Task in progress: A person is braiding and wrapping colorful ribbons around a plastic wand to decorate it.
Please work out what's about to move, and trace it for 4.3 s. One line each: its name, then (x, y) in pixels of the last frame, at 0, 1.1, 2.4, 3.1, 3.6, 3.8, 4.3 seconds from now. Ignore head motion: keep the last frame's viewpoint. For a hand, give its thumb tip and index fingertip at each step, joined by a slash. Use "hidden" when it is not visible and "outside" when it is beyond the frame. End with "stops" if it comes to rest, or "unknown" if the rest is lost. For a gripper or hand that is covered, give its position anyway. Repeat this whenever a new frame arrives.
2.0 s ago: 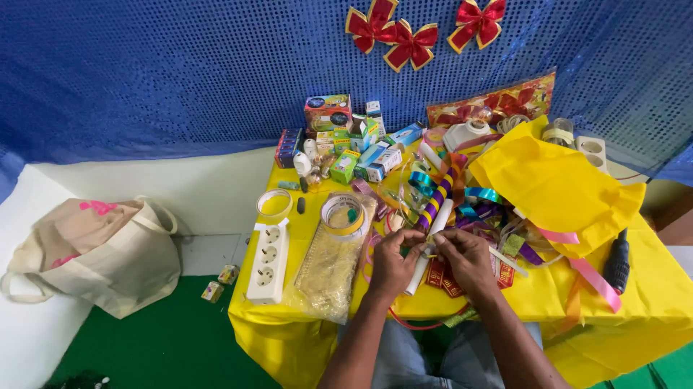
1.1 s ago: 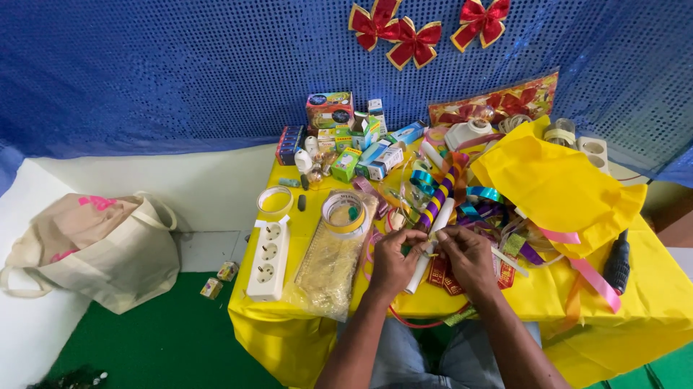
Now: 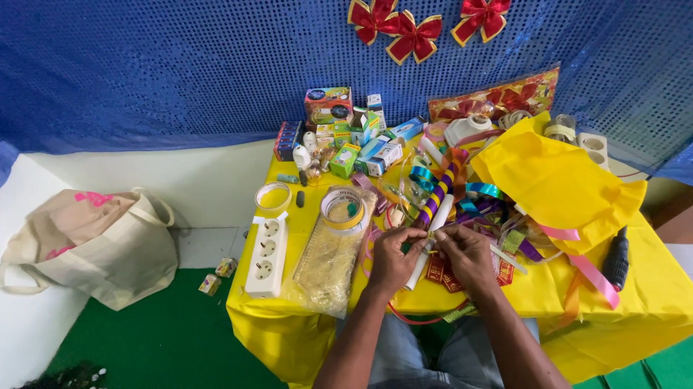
right hand: (439, 236)/(434, 239) (453, 226)/(450, 231) (430, 230)/(432, 240) (432, 231)/(430, 228) (438, 219)/(434, 224) (443, 226)/(434, 218) (433, 235)/(423, 222)

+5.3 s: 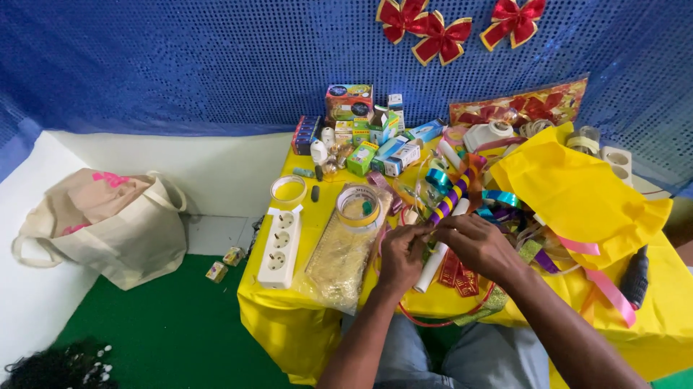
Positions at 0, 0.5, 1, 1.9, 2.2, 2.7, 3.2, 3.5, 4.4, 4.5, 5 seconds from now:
left hand: (425, 233)/(435, 232) (425, 236)/(436, 235) (427, 239)/(435, 240) (425, 238)/(432, 238) (422, 237)/(430, 239) (427, 238)/(436, 242) (426, 239)/(435, 243) (418, 231)/(420, 229) (414, 226)/(416, 223) (414, 229)/(416, 223) (439, 240)/(432, 227)
right hand: (443, 235)/(434, 234) (443, 239)/(431, 237) (439, 235)/(429, 236) (436, 229)/(432, 224) (436, 239)/(429, 238) (437, 236)/(439, 241) (436, 238)/(439, 246) (454, 233)/(454, 241) (424, 232)/(418, 220) (421, 228)/(418, 217) (430, 223)/(427, 208)

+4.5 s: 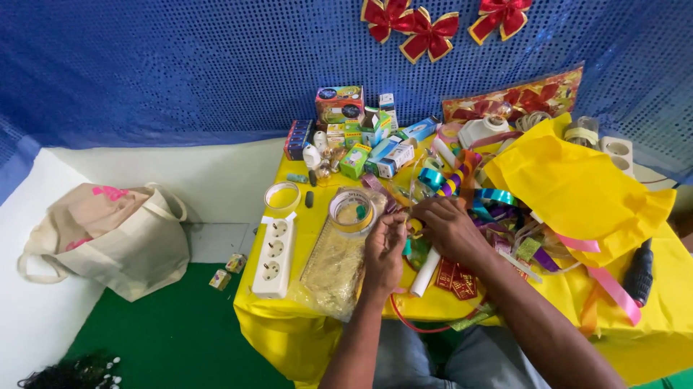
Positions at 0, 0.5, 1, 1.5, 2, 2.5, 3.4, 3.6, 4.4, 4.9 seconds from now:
purple and yellow ribbon-wrapped wand: (444, 194) (448, 191) (447, 192) (447, 185) (436, 171) (443, 109) (426, 106) (424, 98) (435, 93) (431, 96)
green bulb socket with wire: (407, 247) (406, 248) (405, 248) (400, 240) (395, 185) (406, 110) (387, 79) (395, 80) (423, 96) (433, 108)
left hand: (406, 229)/(408, 222) (430, 239)/(423, 226) (420, 237)/(417, 229) (412, 229)/(415, 220) (419, 167)/(412, 159) (435, 92)/(423, 83) (402, 77)/(405, 79) (411, 81)/(416, 80) (444, 91)/(445, 89) (457, 101)/(451, 91)
right hand: (414, 227)/(411, 215) (423, 221)/(419, 206) (423, 223)/(419, 207) (427, 206)/(422, 193) (424, 175)/(419, 159) (431, 135)/(428, 115) (427, 122)/(423, 105) (432, 111)/(438, 82) (465, 104)/(469, 99) (471, 102)/(475, 101)

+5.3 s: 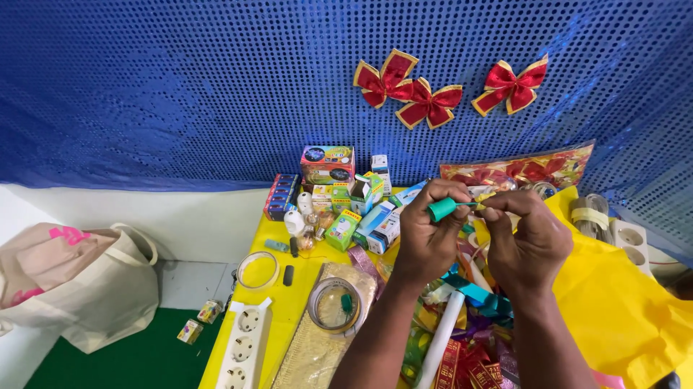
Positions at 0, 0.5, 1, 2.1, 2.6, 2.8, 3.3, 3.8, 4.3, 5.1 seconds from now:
green bulb socket with wire: (441, 210) (400, 192) (382, 216) (376, 222) (380, 222) (394, 231) (414, 222) (420, 225) (420, 222) (425, 226)
left hand: (470, 206)/(468, 203) (420, 190)/(424, 189) (416, 202)/(410, 188) (404, 214)/(402, 205) (408, 213)/(411, 209) (422, 230)/(420, 211) (435, 220)/(447, 211) (440, 227)/(452, 217) (444, 219)/(451, 212) (448, 223)/(452, 220)
right hand: (487, 207)/(493, 209) (435, 231)/(435, 215) (425, 225)/(424, 203) (419, 223)/(423, 196) (426, 230)/(426, 213) (427, 232)/(424, 220) (465, 214)/(459, 212) (467, 216)/(462, 235) (465, 211)/(458, 207) (464, 213)/(457, 219)

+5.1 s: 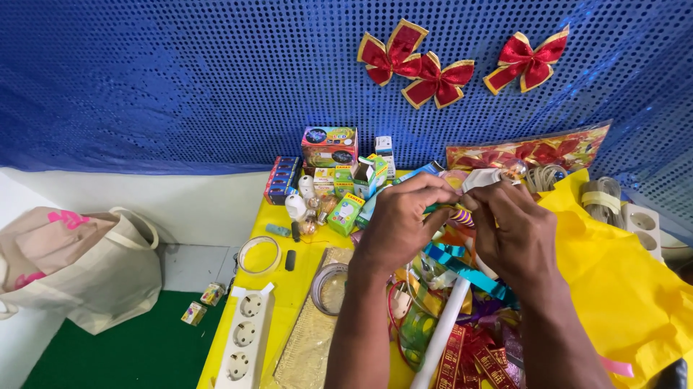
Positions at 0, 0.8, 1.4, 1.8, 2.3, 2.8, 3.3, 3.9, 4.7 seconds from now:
purple and yellow ribbon-wrapped wand: (462, 216) (460, 216) (457, 211) (451, 208) (449, 207) (444, 207) (441, 208) (440, 209) (449, 206)
green bulb socket with wire: (431, 209) (426, 209) (414, 203) (399, 199) (399, 201) (394, 204) (394, 208) (395, 209) (403, 193)
left hand: (455, 205)/(460, 202) (449, 214)/(457, 198) (437, 205)/(446, 192) (423, 202)/(418, 191) (423, 197)/(433, 191) (416, 198)/(423, 196) (408, 205)/(421, 200) (409, 206)/(420, 200) (407, 204)/(412, 182)
right hand: (472, 194)/(465, 201) (476, 201)/(476, 211) (443, 219)/(444, 207) (437, 221)/(436, 200) (439, 219)/(432, 195) (439, 218)/(433, 197) (436, 222)/(431, 201) (432, 222)/(430, 202) (440, 217)/(438, 197)

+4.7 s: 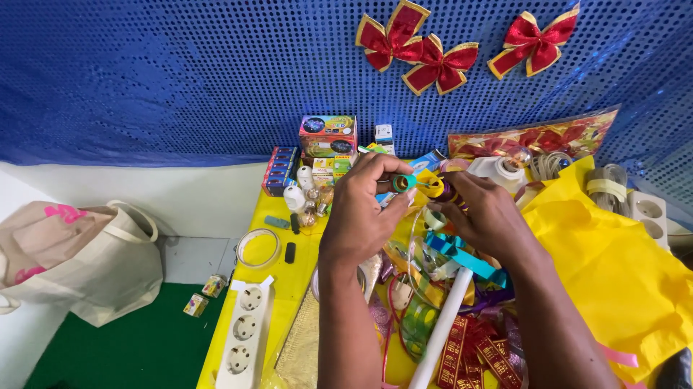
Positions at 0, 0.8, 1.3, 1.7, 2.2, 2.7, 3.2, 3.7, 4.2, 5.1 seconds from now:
purple and yellow ribbon-wrapped wand: (450, 196) (463, 195) (396, 185) (386, 190) (402, 189) (433, 197) (448, 198) (431, 205) (433, 209) (445, 216)
green bulb socket with wire: (403, 183) (408, 175) (339, 182) (288, 187) (323, 192) (393, 198) (411, 190) (390, 185) (376, 183) (407, 199)
left hand: (407, 195)/(411, 171) (423, 175)/(458, 163) (285, 191)/(334, 152) (269, 203)/(319, 157) (389, 167)/(380, 162) (444, 202)/(443, 161) (427, 197)/(455, 166) (410, 190)/(436, 178) (380, 195)/(410, 195) (419, 215)/(440, 202)
right hand: (442, 207)/(439, 186) (439, 196)/(461, 172) (472, 203)/(457, 189) (457, 203)/(449, 201) (460, 204)/(447, 200) (478, 199)/(489, 181) (475, 191)/(471, 190) (434, 216)/(433, 203) (435, 216)/(441, 192) (434, 207)/(446, 200)

